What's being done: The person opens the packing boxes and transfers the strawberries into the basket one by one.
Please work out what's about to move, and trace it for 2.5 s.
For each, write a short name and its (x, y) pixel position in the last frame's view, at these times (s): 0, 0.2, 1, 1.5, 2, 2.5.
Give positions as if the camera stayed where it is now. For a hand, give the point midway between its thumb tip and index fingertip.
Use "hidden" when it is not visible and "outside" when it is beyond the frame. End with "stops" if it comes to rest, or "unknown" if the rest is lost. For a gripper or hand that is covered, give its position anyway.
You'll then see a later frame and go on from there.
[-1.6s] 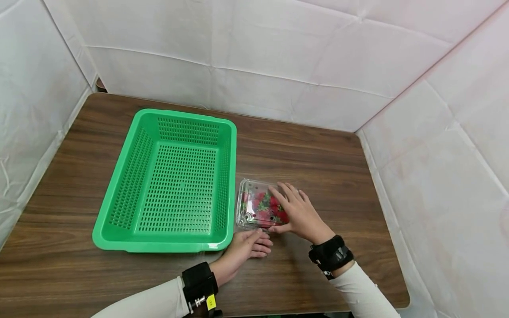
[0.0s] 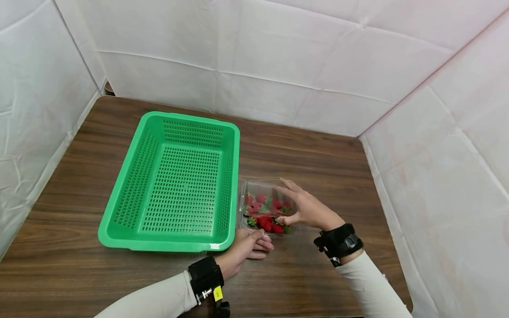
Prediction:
clear plastic clamshell box: (269, 208) (270, 208) (274, 201) (275, 194) (273, 191) (270, 193)
left hand: (270, 232) (270, 230) (270, 233) (287, 248) (274, 200) (209, 164)
right hand: (277, 200) (279, 201) (305, 177) (304, 174) (297, 179) (294, 183)

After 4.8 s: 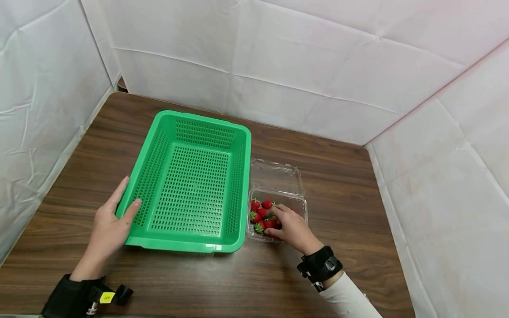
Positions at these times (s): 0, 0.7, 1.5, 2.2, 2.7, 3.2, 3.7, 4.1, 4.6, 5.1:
red strawberry: (270, 223) (273, 219) (239, 179) (189, 184) (184, 201) stops
right hand: (267, 220) (270, 217) (238, 180) (194, 188) (191, 198) (187, 197) (182, 197) (179, 186) (202, 180) (245, 184)

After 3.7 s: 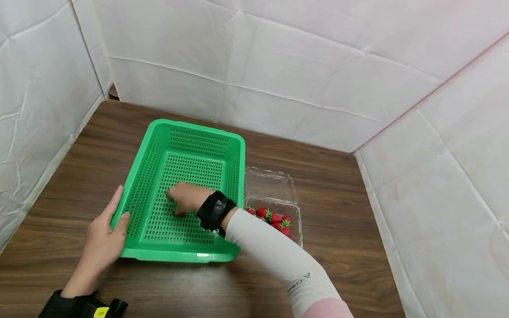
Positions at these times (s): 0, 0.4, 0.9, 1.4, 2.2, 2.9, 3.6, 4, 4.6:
red strawberry: (251, 224) (251, 224) (251, 224) (251, 224) (251, 224) (251, 224) (251, 223) (254, 221) (256, 203)
right hand: (177, 205) (174, 195) (198, 188) (241, 192) (254, 213) (250, 227) (252, 226) (254, 221) (253, 205)

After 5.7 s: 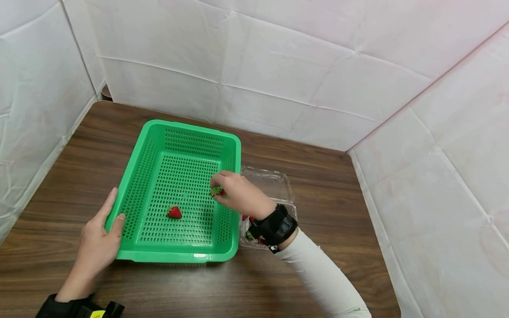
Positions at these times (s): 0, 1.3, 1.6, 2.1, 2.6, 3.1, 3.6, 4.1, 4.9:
red strawberry: (217, 191) hidden hidden hidden hidden (192, 209) stops
right hand: (217, 192) (190, 204) (188, 208) (187, 208) (189, 206) (189, 189) (213, 172) (241, 177) (252, 205)

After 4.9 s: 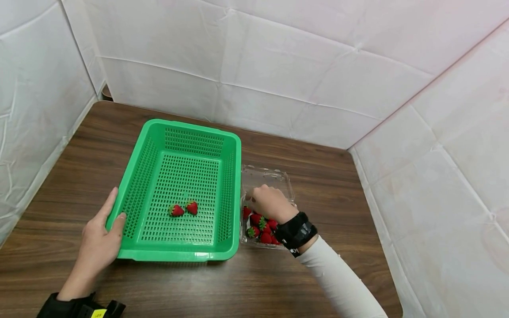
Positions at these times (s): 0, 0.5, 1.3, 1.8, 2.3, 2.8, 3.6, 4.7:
red strawberry: (247, 211) (247, 211) (247, 211) (248, 213) (249, 211) (253, 213) (227, 191) (204, 207)
right hand: (252, 204) (248, 209) (251, 213) (250, 213) (254, 213) (257, 207) (236, 180) (204, 195)

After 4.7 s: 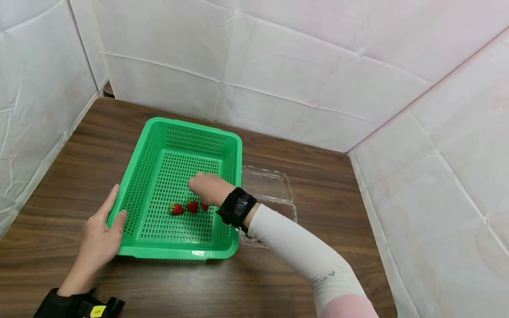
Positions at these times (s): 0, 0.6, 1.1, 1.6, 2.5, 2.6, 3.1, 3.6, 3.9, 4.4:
right hand: (205, 194) (196, 198) (196, 194) (205, 179) (257, 196) (259, 202) (264, 219) (259, 220) stops

